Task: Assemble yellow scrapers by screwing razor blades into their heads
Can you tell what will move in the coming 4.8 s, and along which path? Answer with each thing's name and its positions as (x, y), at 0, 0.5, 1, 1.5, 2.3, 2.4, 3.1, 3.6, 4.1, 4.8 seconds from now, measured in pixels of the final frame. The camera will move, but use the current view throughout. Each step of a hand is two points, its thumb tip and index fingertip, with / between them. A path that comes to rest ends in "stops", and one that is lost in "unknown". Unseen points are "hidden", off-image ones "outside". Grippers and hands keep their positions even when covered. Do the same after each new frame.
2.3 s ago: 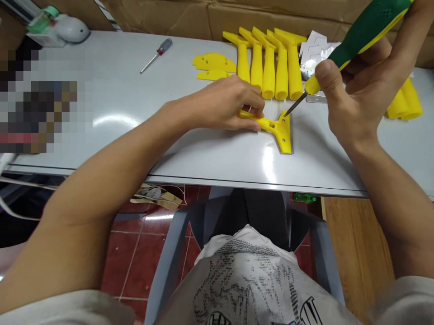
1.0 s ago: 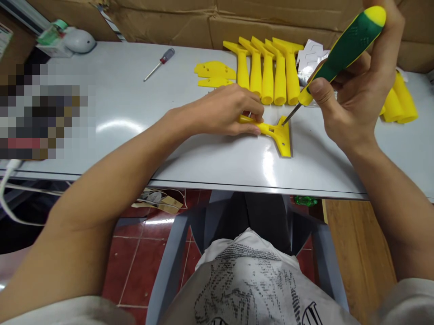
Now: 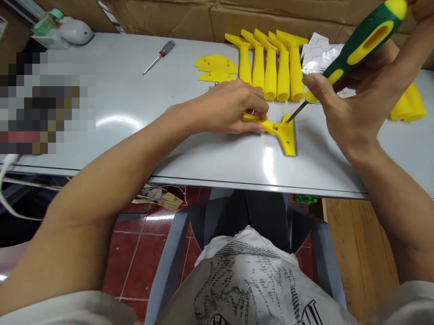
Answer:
green and yellow screwdriver: (347, 59) (349, 55) (335, 57) (333, 56) (332, 56) (331, 57) (331, 56) (337, 56) stops
right hand: (295, 96)/outside (312, 85)/outside (324, 83)/outside (327, 86)/outside (326, 71)/outside (321, 76)/outside (311, 125)/outside (319, 97)/outside (322, 62)/outside (332, 65)/outside

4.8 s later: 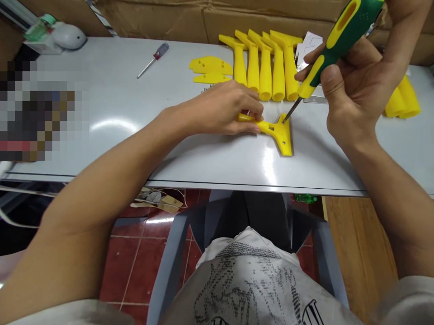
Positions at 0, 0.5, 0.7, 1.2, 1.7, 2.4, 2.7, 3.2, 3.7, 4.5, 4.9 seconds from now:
green and yellow screwdriver: (330, 52) (328, 54) (327, 54) (327, 57) (332, 59) (335, 58) (352, 45) (333, 56) (331, 55) (321, 60) (323, 66)
left hand: (265, 134)/(259, 131) (264, 134)/(257, 131) (264, 133)/(256, 130) (261, 129)/(257, 128) (264, 129)/(256, 130) (269, 134)/(257, 134) (262, 128)/(254, 128) (258, 122)/(254, 122) stops
right hand: (325, 63)/outside (322, 63)/outside (315, 65)/outside (309, 80)/outside (306, 85)/outside (319, 94)/(422, 21) (344, 83)/outside (331, 75)/outside (316, 68)/outside (315, 77)/outside (360, 63)/outside

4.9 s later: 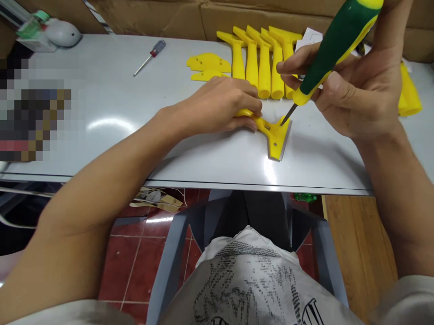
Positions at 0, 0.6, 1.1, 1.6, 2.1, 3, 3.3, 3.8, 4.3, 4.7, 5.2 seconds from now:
green and yellow screwdriver: (323, 61) (328, 61) outside outside (316, 97) (327, 115) stops
yellow scraper with blade: (260, 122) (263, 127) (270, 126) (273, 139) (258, 131) (258, 131) (268, 135) (242, 142) (231, 138) (261, 13) outside
black and white card sleeve: hidden hidden hidden hidden hidden hidden (322, 69) (313, 68) (361, 22) outside (352, 30)
left hand: (258, 122)/(255, 122) (258, 130)/(254, 122) (270, 132)/(255, 131) (273, 142)/(259, 140) (85, 128)/(63, 108) (215, 151)/(229, 146) (263, 137)/(291, 126) (273, 143)/(281, 131) (275, 129)/(266, 114) outside outside
right hand: (363, 57)/outside (309, 94)/outside (347, 55)/outside (351, 67)/outside (305, 111)/(293, 91) (343, 69)/(335, 58) (325, 84)/(325, 61) (309, 79)/(318, 55) (341, 45)/(357, 43) (396, 8)/(370, 48) (358, 31)/(343, 69)

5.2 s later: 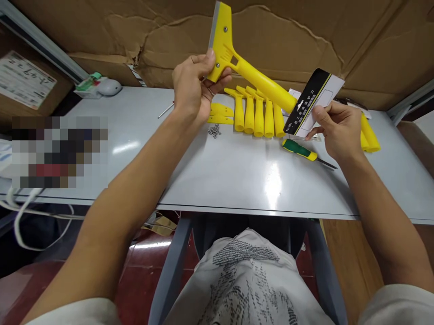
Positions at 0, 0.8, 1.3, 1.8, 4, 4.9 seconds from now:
yellow scraper with blade: (251, 74) (265, 86) (260, 87) (284, 115) hidden hidden
black and white card sleeve: (313, 104) (311, 103) (307, 107) (301, 131) hidden hidden
left hand: (209, 52)/(210, 61) (239, 68)/(223, 83) (237, 64)/(227, 83) (271, 92)/(247, 105) (248, 116)/(255, 108) (261, 128)/(257, 112)
right hand: (314, 109)/(314, 122) (306, 112)/(314, 115) (301, 113)/(313, 106) (293, 149)/(295, 124) unknown

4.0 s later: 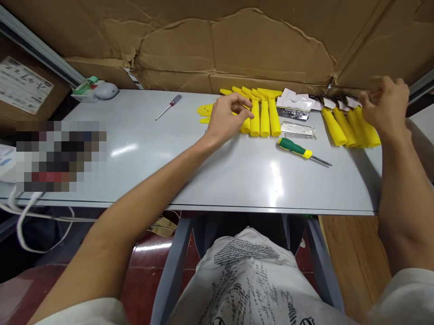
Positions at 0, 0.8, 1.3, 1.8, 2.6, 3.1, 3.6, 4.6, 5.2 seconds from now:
yellow scraper body: (273, 114) (273, 114) (273, 114) (273, 114) (277, 90) (346, 71) (260, 97) (246, 164) (246, 163)
stack of card sleeves: (295, 104) (291, 102) (296, 111) (286, 111) (292, 113) (297, 115) stops
left hand: (244, 117)/(250, 109) (256, 128)/(252, 113) (258, 129)/(253, 113) (261, 134)/(259, 112) (262, 135)/(260, 112) (269, 136)/(264, 112) (271, 96)/(266, 113) (218, 120)/(211, 116) (219, 141)/(212, 125)

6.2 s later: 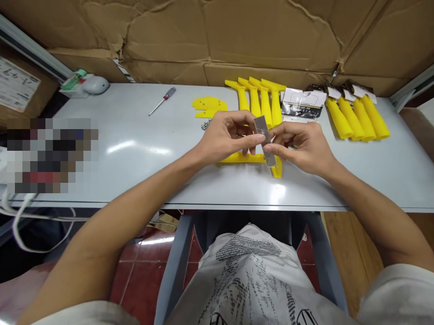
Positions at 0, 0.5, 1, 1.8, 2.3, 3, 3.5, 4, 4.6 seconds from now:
yellow scraper body: (244, 158) (257, 159) (248, 151) (249, 149) (247, 145) (243, 149) (238, 153) (227, 158) (227, 158)
steel razor blade: (265, 141) (279, 118) (289, 125) (281, 139) (280, 141) (274, 146) (266, 155) stops
left hand: (281, 146)/(257, 138) (271, 153)/(260, 151) (252, 153)/(256, 149) (248, 150)/(255, 146) (247, 148)/(253, 141) (247, 150)/(253, 147) (242, 156)/(252, 150) (239, 128)/(240, 127) (213, 117)/(218, 110)
right hand: (256, 154)/(264, 146) (269, 127)/(272, 125) (278, 131)/(294, 108) (265, 144)/(285, 132) (273, 136)/(277, 123) (266, 135)/(269, 123) (268, 146)/(264, 147) (267, 151)/(265, 150) (268, 151)/(265, 150)

